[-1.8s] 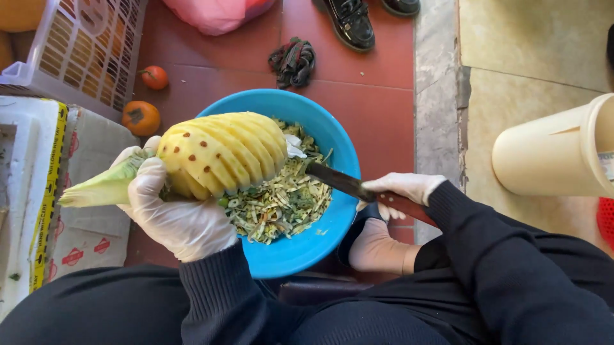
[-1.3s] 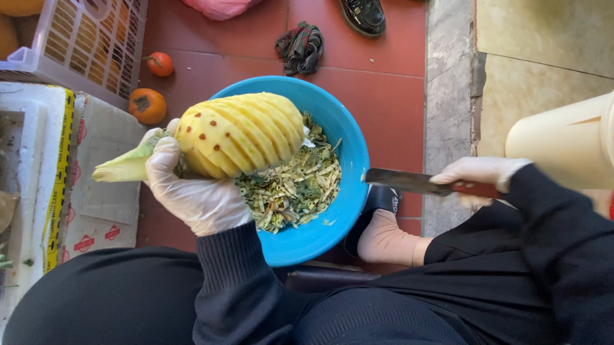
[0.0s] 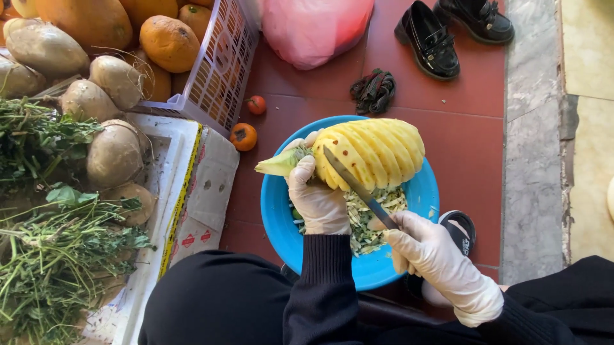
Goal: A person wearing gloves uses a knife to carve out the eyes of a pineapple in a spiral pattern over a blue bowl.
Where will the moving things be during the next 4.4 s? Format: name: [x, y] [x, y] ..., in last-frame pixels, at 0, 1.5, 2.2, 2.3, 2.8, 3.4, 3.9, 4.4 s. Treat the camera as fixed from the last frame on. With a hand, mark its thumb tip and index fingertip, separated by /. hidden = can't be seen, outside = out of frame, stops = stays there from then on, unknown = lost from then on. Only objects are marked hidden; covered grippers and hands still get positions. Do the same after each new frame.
peeled pineapple with green stem: [357, 155] [359, 155] [370, 155] [364, 158] [357, 157] [352, 156] [355, 159] [344, 163]
knife with wooden handle: [377, 209] [369, 219] [376, 210] [376, 219] [389, 219] [383, 216] [384, 211] [397, 204]
left hand: [308, 166]/[301, 142] [311, 180]/[296, 143] [337, 188]/[316, 150] [321, 182]/[309, 146] [305, 168]/[300, 139] [303, 168]/[297, 140] [313, 176]/[299, 142] [328, 184]/[311, 146]
right hand: [388, 230]/[377, 229] [380, 247]/[375, 249] [382, 222]/[364, 238] [388, 233]/[364, 250] [404, 215]/[371, 257] [398, 211]/[363, 253] [398, 209]/[363, 246] [419, 196]/[376, 249]

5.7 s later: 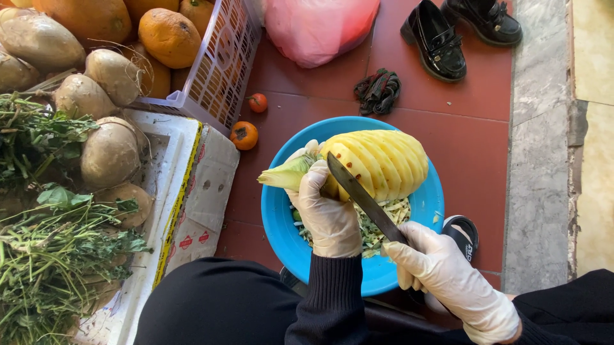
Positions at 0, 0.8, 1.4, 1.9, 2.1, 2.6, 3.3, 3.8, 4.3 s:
peeled pineapple with green stem: [360, 166] [350, 168] [360, 167] [368, 169] [370, 171] [363, 172] [375, 168] [375, 168] [363, 174]
knife with wooden handle: [386, 226] [399, 228] [407, 232] [407, 225] [404, 211] [413, 233] [409, 244] [408, 244] [435, 241]
left hand: [320, 171]/[305, 150] [323, 170]/[309, 146] [324, 168]/[311, 147] [339, 176]/[329, 141] [345, 177]/[334, 139] [368, 185]/[339, 153] [384, 192]/[348, 156] [387, 198]/[356, 158] [362, 193]/[334, 156]
right hand: [389, 245]/[386, 248] [411, 233]/[385, 271] [420, 221]/[390, 270] [421, 213]/[390, 262] [418, 203]/[385, 251] [424, 250]/[408, 270] [414, 261]/[408, 283] [413, 250]/[405, 280] [453, 243]/[419, 297]

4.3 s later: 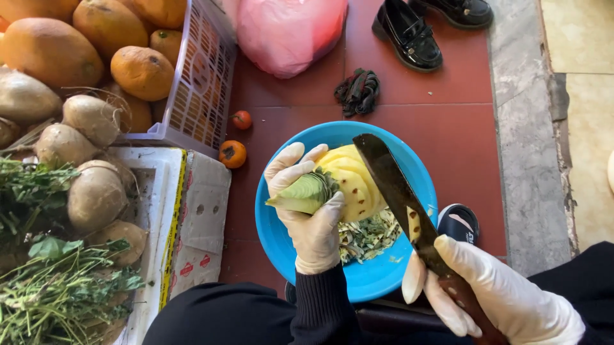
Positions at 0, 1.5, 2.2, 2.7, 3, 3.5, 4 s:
peeled pineapple with green stem: [341, 184] [355, 198] [300, 187] [291, 183] [292, 184] [290, 184] [280, 185]
knife with wooden handle: [425, 240] [405, 239] [422, 196] [464, 222] [523, 224] [474, 207] [447, 199]
left hand: [343, 203]/[309, 171] [357, 214]/[329, 179] [283, 184]/[245, 173] [268, 186]/[231, 174] [272, 186]/[233, 174] [271, 186]/[231, 174] [262, 188]/[224, 177]
right hand: [442, 240]/[416, 298] [411, 213]/[397, 276] [427, 214]/[425, 191] [459, 233]/[440, 213] [546, 238]/[517, 215] [466, 216]/[441, 191] [431, 215]/[412, 198]

